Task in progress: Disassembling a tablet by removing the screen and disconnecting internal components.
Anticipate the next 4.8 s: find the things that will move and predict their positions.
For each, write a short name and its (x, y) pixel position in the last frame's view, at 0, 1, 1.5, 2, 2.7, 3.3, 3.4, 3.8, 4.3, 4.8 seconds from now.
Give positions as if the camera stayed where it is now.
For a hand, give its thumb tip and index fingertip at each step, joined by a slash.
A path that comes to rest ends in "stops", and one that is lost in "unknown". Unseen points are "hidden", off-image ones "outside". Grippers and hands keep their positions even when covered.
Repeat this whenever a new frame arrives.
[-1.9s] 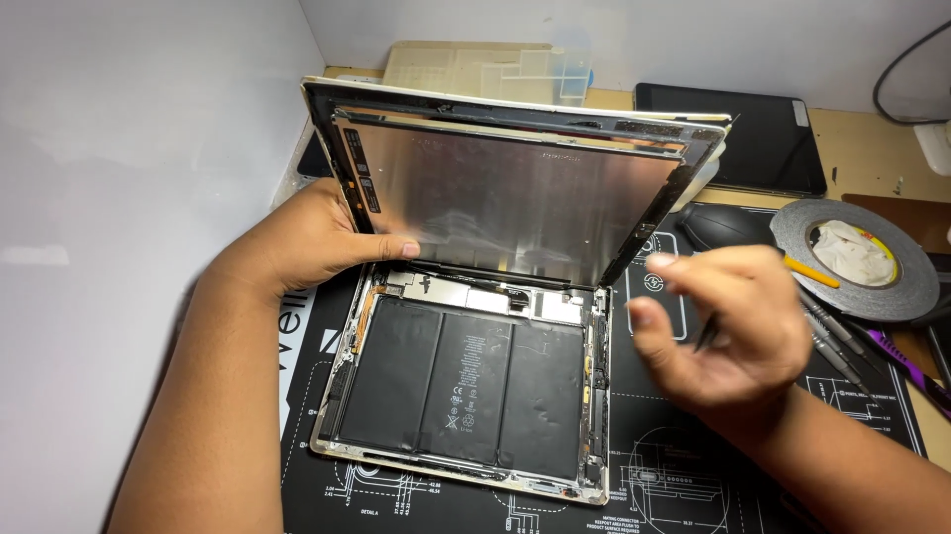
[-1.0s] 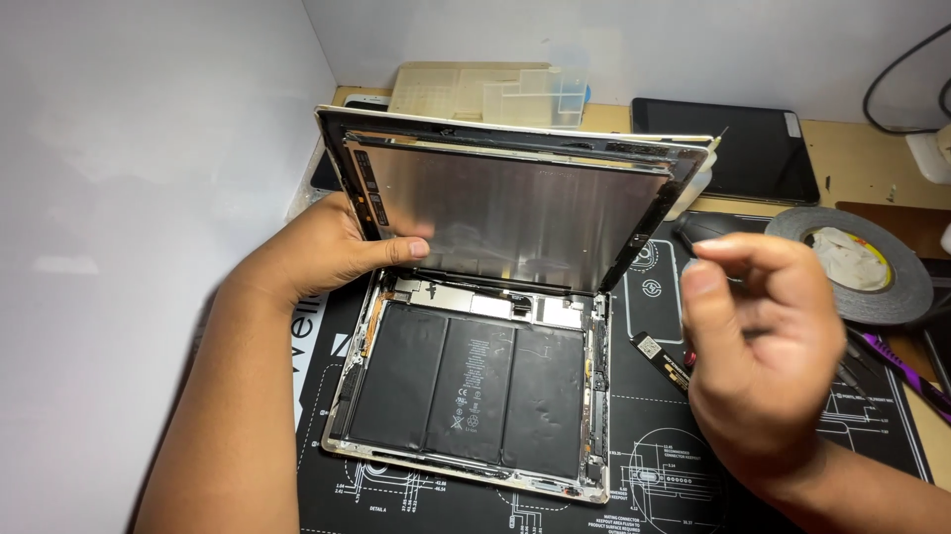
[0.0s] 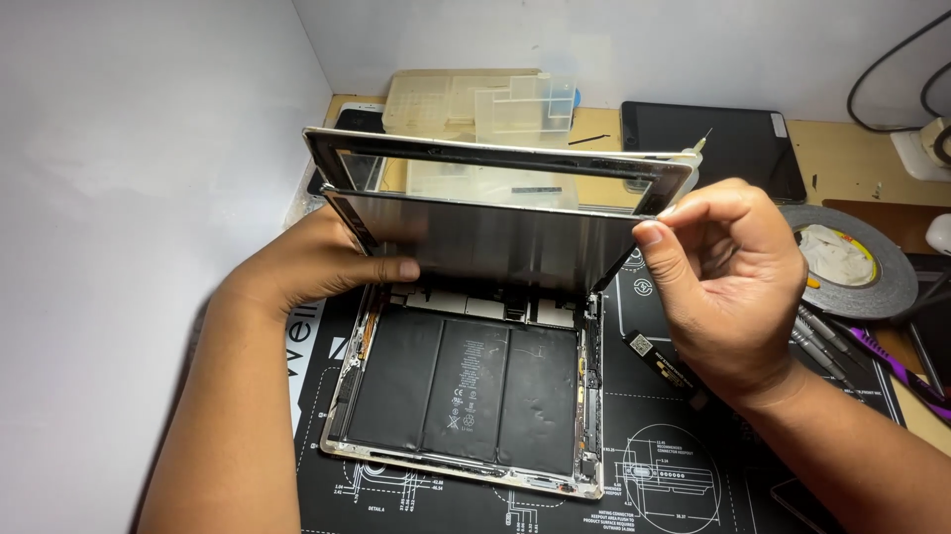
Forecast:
black LCD panel with metal back: (487, 245) (489, 251) (484, 312) (479, 338) (493, 382) (498, 390) (491, 366) (557, 209) (604, 122) (678, 68)
white-framed glass digitizer: (498, 193) (501, 194) (499, 202) (498, 203) (501, 211) (491, 202) (502, 183) (498, 214) (491, 257) (488, 259)
black metal tweezers: (695, 284) (700, 301) (674, 376) (645, 438) hidden hidden hidden (919, 471) (837, 294) (836, 199)
left hand: (417, 269)/(429, 228) (387, 197)/(339, 237) (402, 228)/(423, 242) (403, 229)/(426, 241) (405, 241)/(423, 247) (388, 247)/(394, 238) (375, 253)/(373, 231) (354, 269)/(318, 219) (394, 269)/(393, 258) (391, 272)/(419, 265)
right hand: (644, 224)/(668, 226) (648, 245)/(679, 235) (610, 334)/(622, 312) (624, 374)/(612, 370) (731, 449)/(732, 424) outside/(919, 439) outside/(937, 432) (904, 388)/outside (809, 191)/(844, 199) (822, 121)/(836, 117)

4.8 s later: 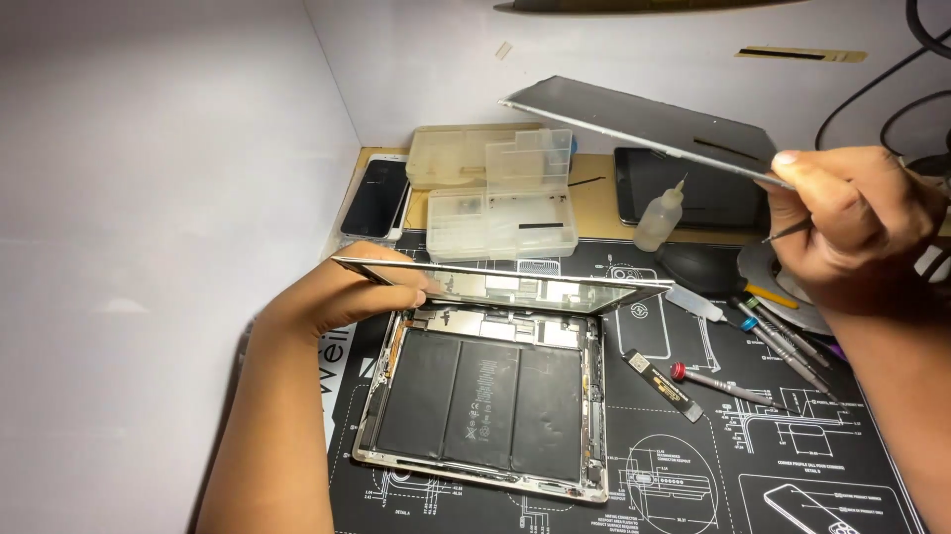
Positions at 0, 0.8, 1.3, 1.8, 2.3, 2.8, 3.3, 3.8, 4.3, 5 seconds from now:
black LCD panel with metal back: (654, 128) (466, 188) (385, 189) (404, 194) (416, 186) (419, 191) (420, 188) (419, 192) (424, 198) (424, 198)
white-framed glass digitizer: (502, 286) (499, 322) (504, 328) (507, 340) (504, 338) (505, 338) (507, 329) (507, 334) (503, 335) (495, 332)
black metal tweezers: (791, 230) (598, 275) (465, 297) (430, 312) (409, 301) (417, 300) (427, 282) (428, 287) (444, 269) (583, 107)
left hand: (419, 297)/(442, 292) (417, 334)/(434, 304) (414, 328)/(435, 305) (418, 340)/(432, 311) (414, 351)/(425, 316) (417, 333)/(409, 327) (425, 332)/(418, 321) (420, 329)/(416, 302) (428, 326)/(422, 298) (425, 320)/(429, 306)
right hand: (772, 168)/(783, 164) (585, 226)/(568, 211) (442, 251)/(448, 239) (421, 270)/(440, 269) (412, 273)/(427, 269) (418, 280)/(416, 262) (423, 269)/(425, 254) (429, 267)/(431, 261) (455, 269)/(454, 245) (611, 150)/(585, 144)

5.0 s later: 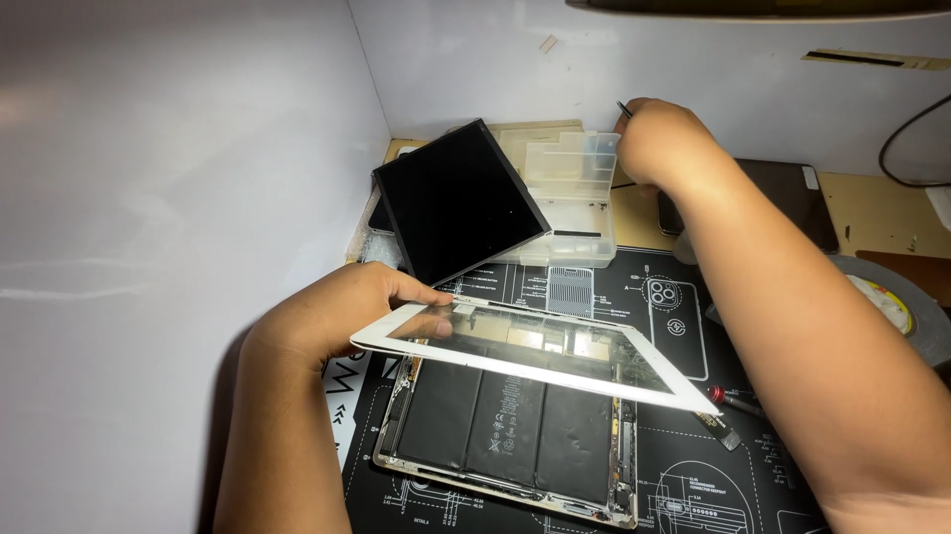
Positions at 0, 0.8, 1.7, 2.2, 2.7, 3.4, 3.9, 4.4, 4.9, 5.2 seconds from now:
black metal tweezers: (626, 110) (612, 140) (617, 191) (620, 231) hidden hidden hidden (685, 386) (652, 412) (642, 422)
small clear plastic cap: hidden hidden (609, 138) (589, 243) (576, 251) (569, 257) (578, 251) stops
left hand: (451, 330)/(454, 313) (456, 341)/(447, 310) (453, 340)/(444, 308) (455, 342)/(447, 308) (457, 340)/(445, 307) (458, 345)/(444, 307) (459, 340)/(443, 308) (451, 337)/(450, 312) (409, 351)/(433, 303) (393, 263)/(390, 281)
right hand: (653, 156)/(624, 148) (628, 172)/(631, 170) (646, 156)/(642, 152) (615, 243)/(624, 242) (609, 273)/(604, 257) (612, 281)/(605, 278) (605, 278)/(607, 259) (623, 441)/(627, 374) (646, 434)/(637, 401) (635, 441)/(630, 408)

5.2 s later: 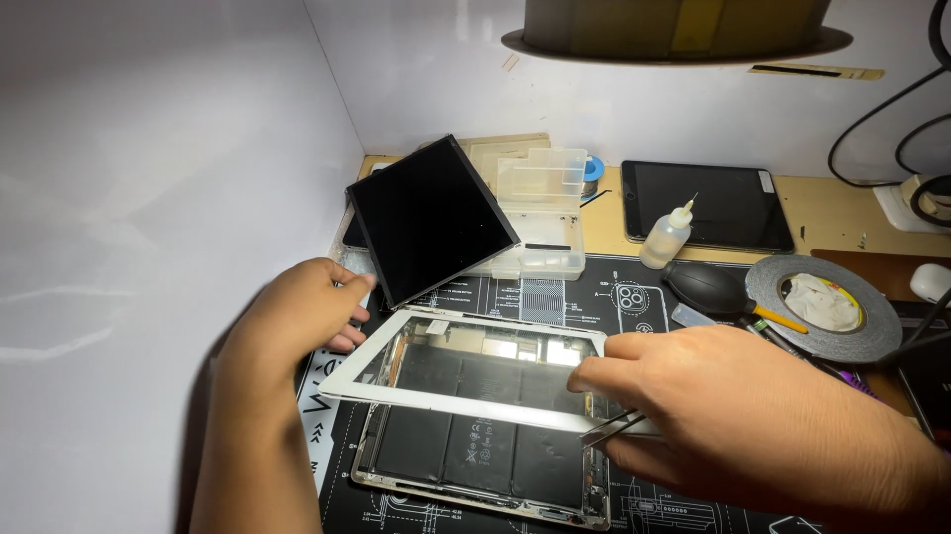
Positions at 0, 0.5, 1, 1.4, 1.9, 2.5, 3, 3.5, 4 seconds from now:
black LCD panel with metal back: (431, 218) (431, 218) (413, 209) (413, 209) (411, 202) stops
white-framed glass digitizer: (487, 368) (488, 372) (490, 370) (491, 371) (491, 361) (499, 333) (501, 306) (505, 298) (509, 295)
black metal tweezers: (614, 427) (616, 431) (612, 432) (612, 431) (618, 411) (631, 352) (620, 314) (598, 344) (571, 379)
left hand: (369, 279)/(368, 297) (365, 278)/(369, 261) (365, 244)/(340, 249) (368, 240)/(345, 256) (367, 227)/(345, 237) (338, 294)/(386, 284) (422, 324)/(437, 306) (429, 311)/(444, 304) (427, 310)/(444, 302)
right hand: (608, 446)/(602, 414) (605, 454)/(603, 417) (602, 456)/(604, 422) (603, 455)/(599, 419) (609, 436)/(597, 394) (616, 373)/(603, 353) (617, 326)/(592, 315) (612, 313)/(602, 285) (604, 412)/(605, 388)

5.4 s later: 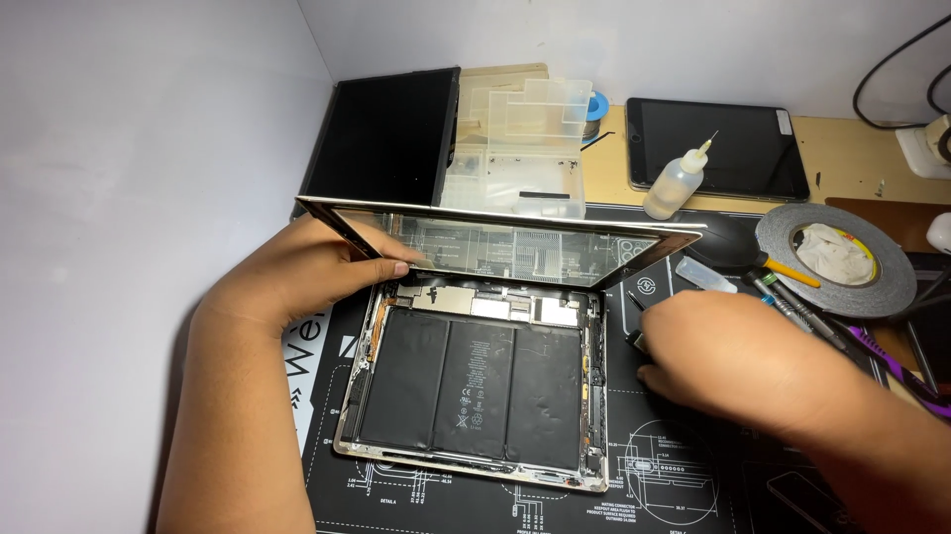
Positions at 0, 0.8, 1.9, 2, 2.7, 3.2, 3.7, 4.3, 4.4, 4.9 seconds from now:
flat black pry tool with label: (639, 341) (532, 359) (505, 292) (506, 292) (497, 300) (493, 332) (497, 339) (526, 301) (527, 303) (506, 302)
right hand: (656, 365)/(686, 360) (547, 377)/(562, 365) (509, 297)/(498, 286) (509, 296)/(498, 283) (504, 305)/(493, 298) (507, 338)/(502, 332) (515, 353)/(515, 343) (521, 310)/(514, 301) (519, 308)/(514, 301) (514, 308)/(510, 301)

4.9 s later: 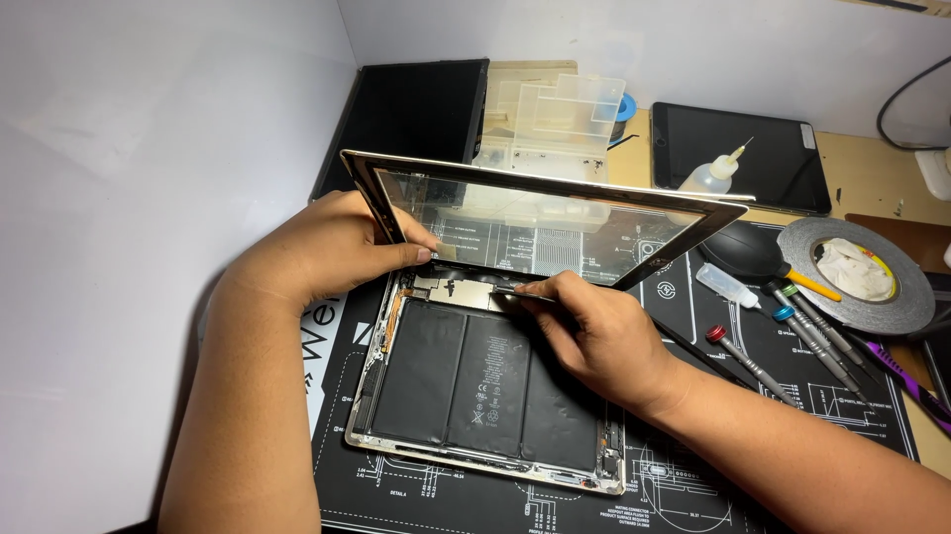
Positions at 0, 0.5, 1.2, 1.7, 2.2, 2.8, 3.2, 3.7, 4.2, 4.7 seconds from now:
flat black pry tool with label: (526, 298) (527, 297) (503, 319) (500, 320) (500, 322) (525, 323) (558, 293) (539, 299) (518, 324) (516, 333)
right hand: (535, 304)/(531, 297) (535, 303)/(532, 297) (519, 331)/(511, 325) (517, 340)/(508, 327) (519, 342)/(508, 331) (537, 336)/(525, 320) (558, 300)/(554, 290) (548, 300)/(540, 293) (522, 340)/(529, 332) (529, 358)/(523, 337)

